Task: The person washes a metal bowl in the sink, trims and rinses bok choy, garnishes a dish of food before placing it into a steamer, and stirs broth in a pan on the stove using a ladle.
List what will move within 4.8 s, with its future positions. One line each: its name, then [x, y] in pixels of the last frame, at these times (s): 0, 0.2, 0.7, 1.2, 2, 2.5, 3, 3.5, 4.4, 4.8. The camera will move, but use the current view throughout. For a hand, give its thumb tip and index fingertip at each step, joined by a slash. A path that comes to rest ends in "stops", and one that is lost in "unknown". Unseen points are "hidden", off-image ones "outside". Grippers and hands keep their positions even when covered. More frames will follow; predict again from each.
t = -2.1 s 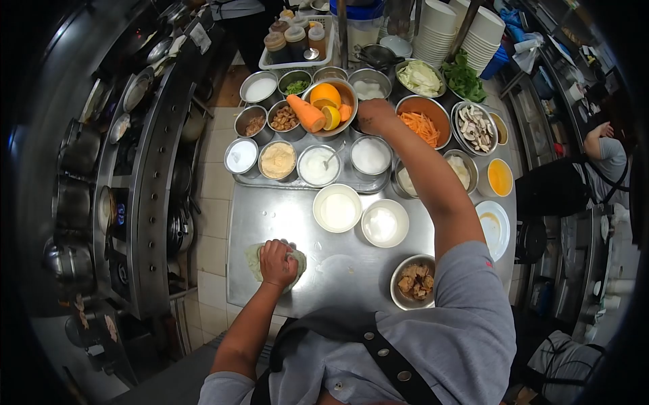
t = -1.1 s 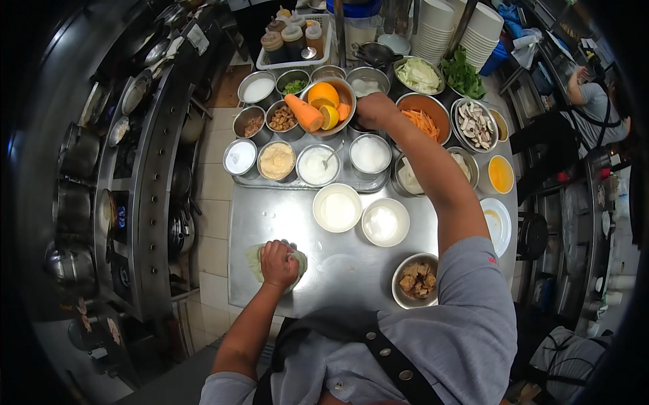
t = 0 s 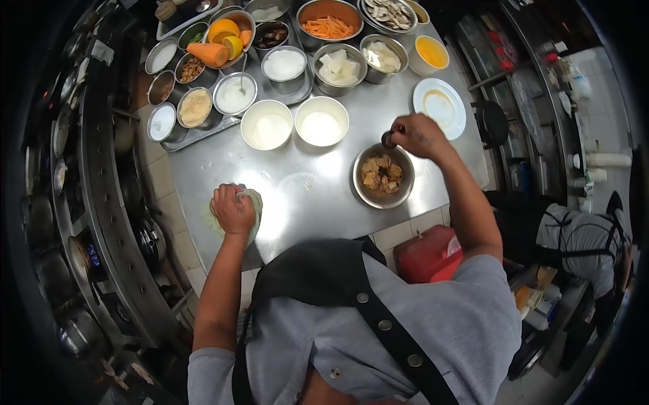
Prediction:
metal bowl of chicken pieces: [383, 175] [383, 175] [383, 175] [383, 175] [383, 175] [383, 175] [273, 233] [142, 326] [89, 326] [79, 326]
dark mushroom: [388, 139] [388, 160] [390, 163] [391, 157] stops
left hand: [242, 196]/[239, 194] [243, 197]/[240, 195] [242, 197]/[240, 195] [241, 197]/[238, 194] [243, 196]/[240, 193] [241, 196]/[239, 193] [172, 284]/[169, 283] [142, 338]/[141, 330] [84, 376]/[83, 375] unknown
right hand: [395, 135]/[396, 132] [400, 165]/[401, 161] [396, 168]/[395, 160] [368, 101]/[366, 96] [407, 150]/[409, 143] [402, 182]/[400, 184] [301, 239]/[301, 231] [147, 321]/[148, 318] [81, 320]/[81, 319] [72, 323]/[72, 323]

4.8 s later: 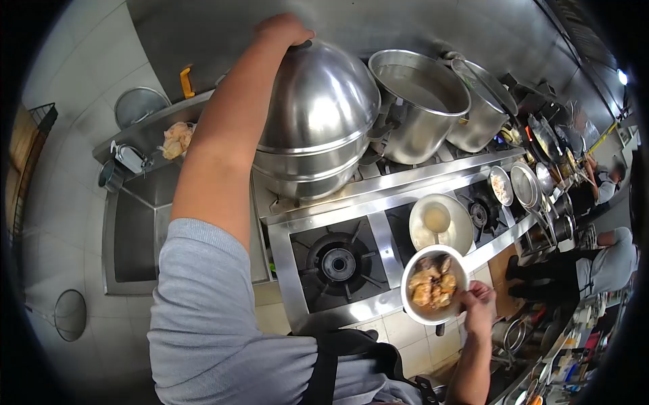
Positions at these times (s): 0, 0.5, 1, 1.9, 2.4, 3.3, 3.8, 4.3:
metal bowl of chicken pieces: [435, 285] [426, 133] [328, 137] hidden hidden hidden hidden hidden
domed steel steamer lid: [312, 96] [284, 61] [280, 64] [375, 140] stops
long metal ladle: [437, 231] [437, 231] [437, 231] [437, 231] [437, 231] [434, 257] [462, 255] [453, 265]
left hand: [310, 32]/[292, 28] [227, 1]/[221, 14] [212, 3]/[209, 19] [354, 16]/[316, 4] [493, 389]/[498, 375] [433, 300]/[429, 302] [439, 302]/[435, 304] [444, 302]/[439, 304]
right hand: [463, 291]/[461, 291] [453, 133]/[453, 136] [349, 118]/[351, 118] [452, 389]/[456, 389] outside [452, 297]/[444, 298] [483, 305]/[480, 300] [491, 299]/[483, 298]

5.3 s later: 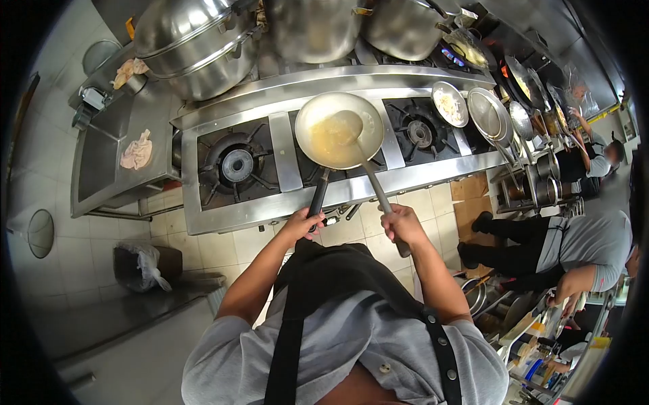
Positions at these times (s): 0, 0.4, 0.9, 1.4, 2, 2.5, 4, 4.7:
long metal ladle: [367, 167] [365, 178] [342, 175] [324, 165] [315, 168] [308, 168] stops
long wooden utensil: hidden hidden [495, 362] [495, 363] [544, 316] [362, 157] [349, 145] [362, 140]
left hand: [324, 215]/[321, 217] [319, 222]/[314, 221] [352, 210]/[357, 217] [329, 216]/[318, 215] [313, 224]/[313, 224] [289, 223]/[293, 215] [279, 206]/[285, 201] [276, 193]/[286, 194]
right hand: [388, 217]/[381, 211] [374, 218]/[368, 217] [399, 233]/[389, 232] [481, 348]/[481, 347] [518, 340]/[521, 337] [367, 186]/[367, 183] [358, 175]/[359, 172] [367, 172]/[368, 168]

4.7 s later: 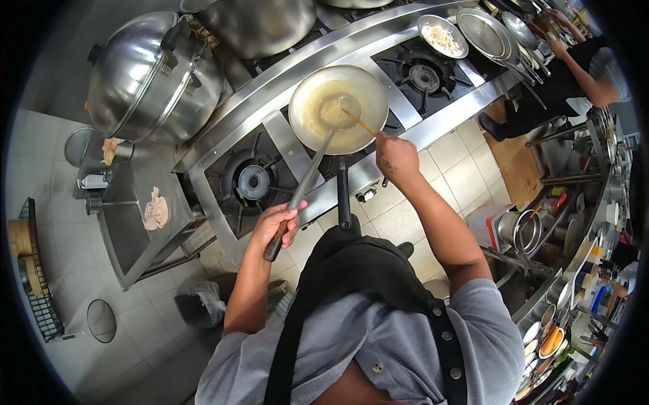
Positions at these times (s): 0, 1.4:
long wooden utensil: [361, 124] [344, 141]
left hand: [295, 211]/[305, 205] [291, 225]/[297, 215]
right hand: [382, 148]/[382, 143] [369, 157]/[370, 155]

